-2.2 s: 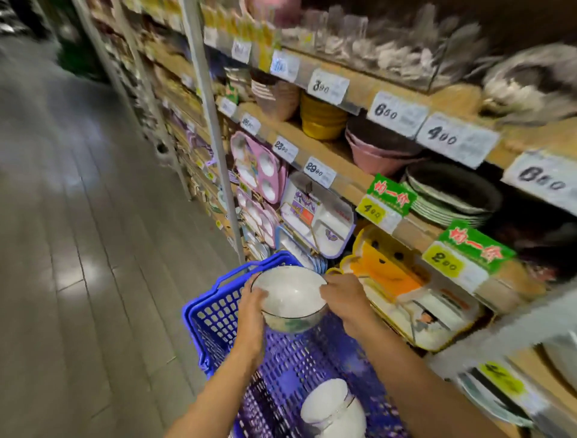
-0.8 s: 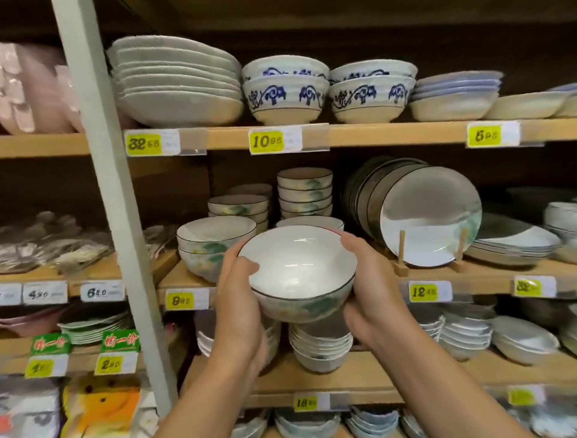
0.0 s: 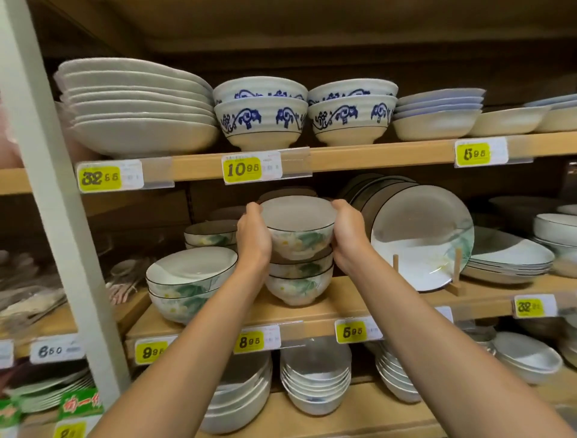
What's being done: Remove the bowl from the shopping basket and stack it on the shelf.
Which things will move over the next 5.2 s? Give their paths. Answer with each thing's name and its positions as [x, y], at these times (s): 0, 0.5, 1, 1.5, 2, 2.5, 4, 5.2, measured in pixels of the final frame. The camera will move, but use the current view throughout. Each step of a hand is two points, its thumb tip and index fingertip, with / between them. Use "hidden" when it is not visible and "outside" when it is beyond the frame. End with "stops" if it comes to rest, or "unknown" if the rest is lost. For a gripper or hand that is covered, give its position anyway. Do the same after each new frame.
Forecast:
white bowl with green floral pattern: [298, 228] [297, 242] [297, 248] [298, 250] [297, 249] [296, 249] [294, 256] [294, 256]
left hand: [258, 206]/[277, 213] [255, 225]/[274, 229] [255, 233]/[272, 236] [256, 235]/[274, 239] [253, 237]/[267, 240] [253, 235]/[270, 239] outside outside
right hand: [330, 205]/[314, 206] [332, 222]/[315, 225] [332, 229]/[315, 235] [331, 228]/[315, 239] [334, 225]/[316, 237] [333, 225]/[314, 238] [212, 409]/[188, 423] outside

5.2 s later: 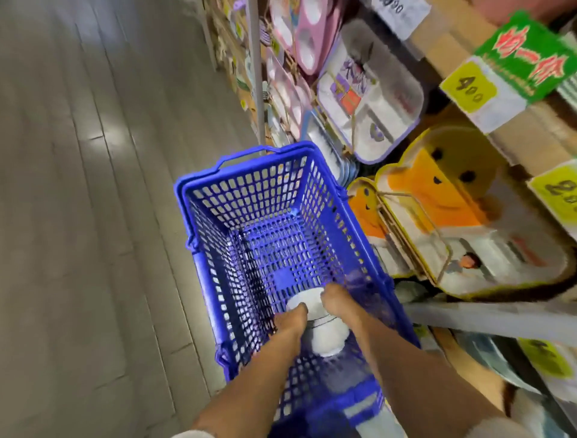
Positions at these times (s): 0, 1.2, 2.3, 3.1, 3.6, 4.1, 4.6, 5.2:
white bowl with green floral pattern: [312, 308] [308, 237] hidden hidden hidden hidden hidden hidden
left hand: [310, 305]/[302, 314] [273, 244]/[276, 214] unknown
right hand: [327, 292]/[329, 291] [334, 230]/[335, 210] unknown

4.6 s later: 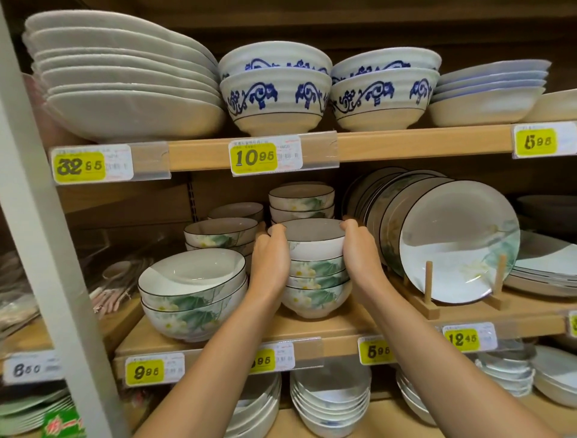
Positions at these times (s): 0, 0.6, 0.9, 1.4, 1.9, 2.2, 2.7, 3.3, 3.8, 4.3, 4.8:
white bowl with green floral pattern: [312, 240] [320, 209] [319, 208] [327, 203] [333, 201] [323, 199] [315, 196] [310, 226] [309, 240] stops
left hand: [282, 223]/[286, 229] [307, 195]/[263, 180] [269, 184]/[289, 185] [349, 173]/[303, 190] [314, 172]/[315, 178] [333, 175]/[324, 190] [278, 165]/[301, 181] [266, 188]/[282, 211] [264, 214]/[281, 226] [268, 225]/[280, 239] [266, 227]/[279, 234]
right hand: [345, 223]/[333, 227] [359, 177]/[340, 186] [362, 172]/[338, 179] [364, 174]/[344, 180] [363, 168]/[342, 173] [358, 169]/[341, 177] [353, 160]/[325, 166] [342, 192]/[320, 224] [334, 214]/[322, 244] [336, 218]/[321, 242] [336, 216]/[317, 233]

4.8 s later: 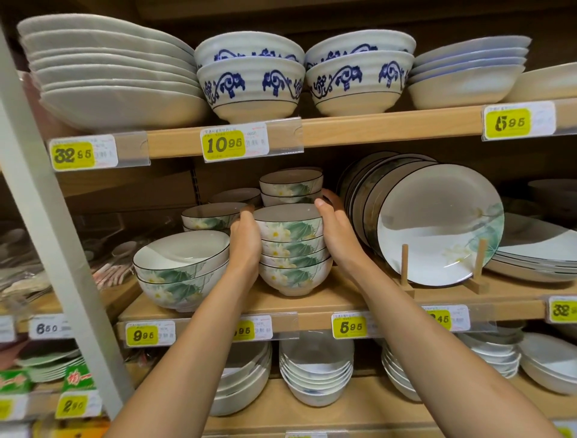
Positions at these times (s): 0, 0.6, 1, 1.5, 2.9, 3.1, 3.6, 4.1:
left hand: [247, 211]/[264, 217] [108, 351]/[163, 340] outside outside outside outside outside outside/[4, 384]
right hand: [314, 200]/[300, 216] [266, 302]/[249, 297] outside outside outside outside outside [83, 382]/[71, 354]

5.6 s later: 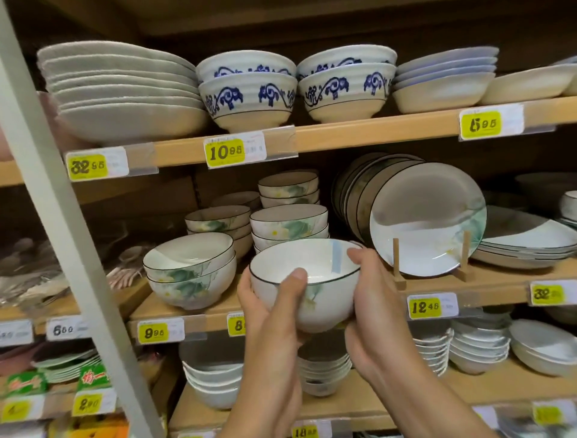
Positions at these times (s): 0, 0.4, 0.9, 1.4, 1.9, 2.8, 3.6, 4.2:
white bowl with green floral pattern: [307, 284] [304, 287] [299, 263] [301, 206] [289, 187] [285, 205] [286, 205] [291, 205]
left hand: [305, 273]/[272, 249] [252, 246]/[290, 247] [277, 229]/[275, 228] [283, 194]/[279, 174] [274, 203]/[267, 173] [277, 208]/[274, 209] [247, 210]/[262, 216] [251, 243]/[267, 240]
right hand: [346, 253]/[332, 243] [332, 237]/[296, 240] [359, 222]/[334, 224] [349, 176]/[312, 187] [346, 150]/[321, 159] [337, 177]/[309, 201] [331, 201]/[310, 212] [337, 233]/[320, 235]

